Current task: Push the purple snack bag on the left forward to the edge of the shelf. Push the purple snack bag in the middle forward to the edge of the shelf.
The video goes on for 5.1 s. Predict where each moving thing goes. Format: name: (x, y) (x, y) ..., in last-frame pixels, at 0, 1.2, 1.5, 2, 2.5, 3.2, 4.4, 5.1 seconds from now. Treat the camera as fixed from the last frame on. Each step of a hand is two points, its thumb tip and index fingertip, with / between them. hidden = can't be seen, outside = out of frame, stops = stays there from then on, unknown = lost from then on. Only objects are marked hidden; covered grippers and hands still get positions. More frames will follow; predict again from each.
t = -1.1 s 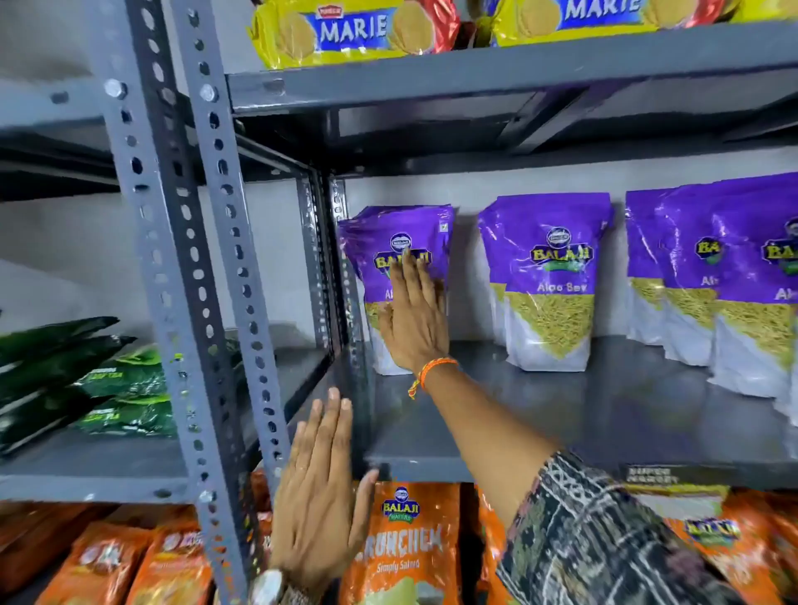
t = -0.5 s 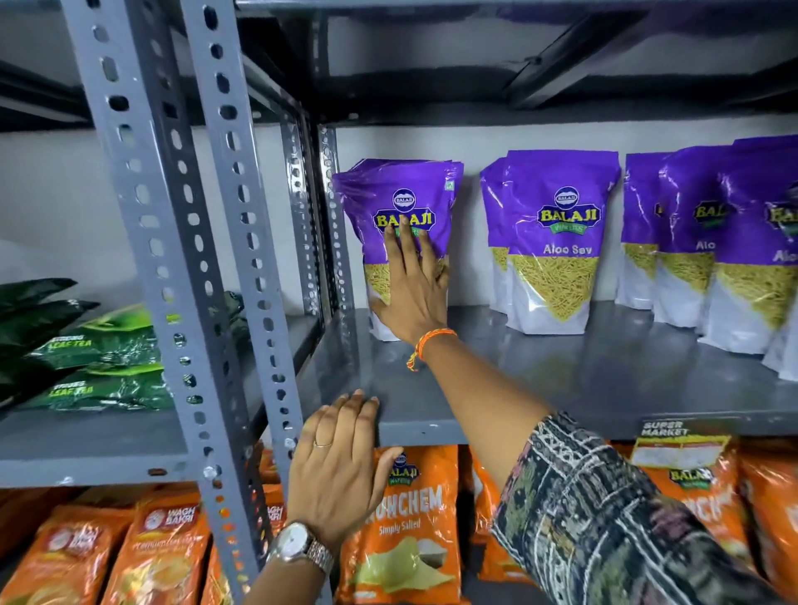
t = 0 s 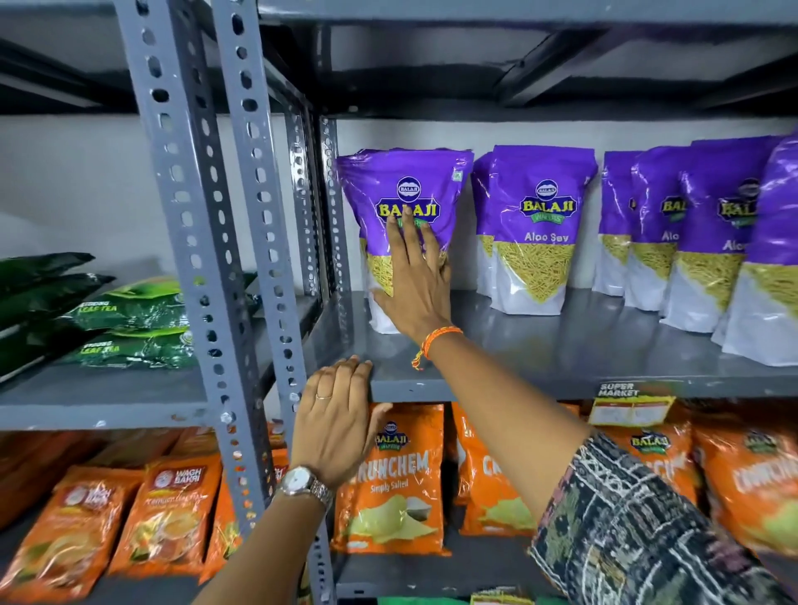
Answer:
purple Balaji Aloo Sev bag: (407, 240) (436, 266) (429, 264) (418, 258) stops
purple Balaji Aloo Sev bag: (539, 231) (539, 231) (539, 231) (539, 231) (539, 231) (539, 231) (544, 232) (606, 243)
left hand: (384, 394)/(357, 363) (380, 394)/(356, 375) (381, 394)/(357, 376) (376, 400)/(356, 373) (384, 392)/(357, 372) (442, 398)/(414, 353) (549, 389)/(508, 361) (546, 393)/(512, 363)
right hand: (375, 293)/(396, 221) (383, 342)/(422, 257) (382, 338)/(420, 245) (374, 328)/(410, 239) (373, 323)/(406, 239) (542, 246)/(581, 195) (507, 291)/(529, 227) (559, 315)/(591, 236)

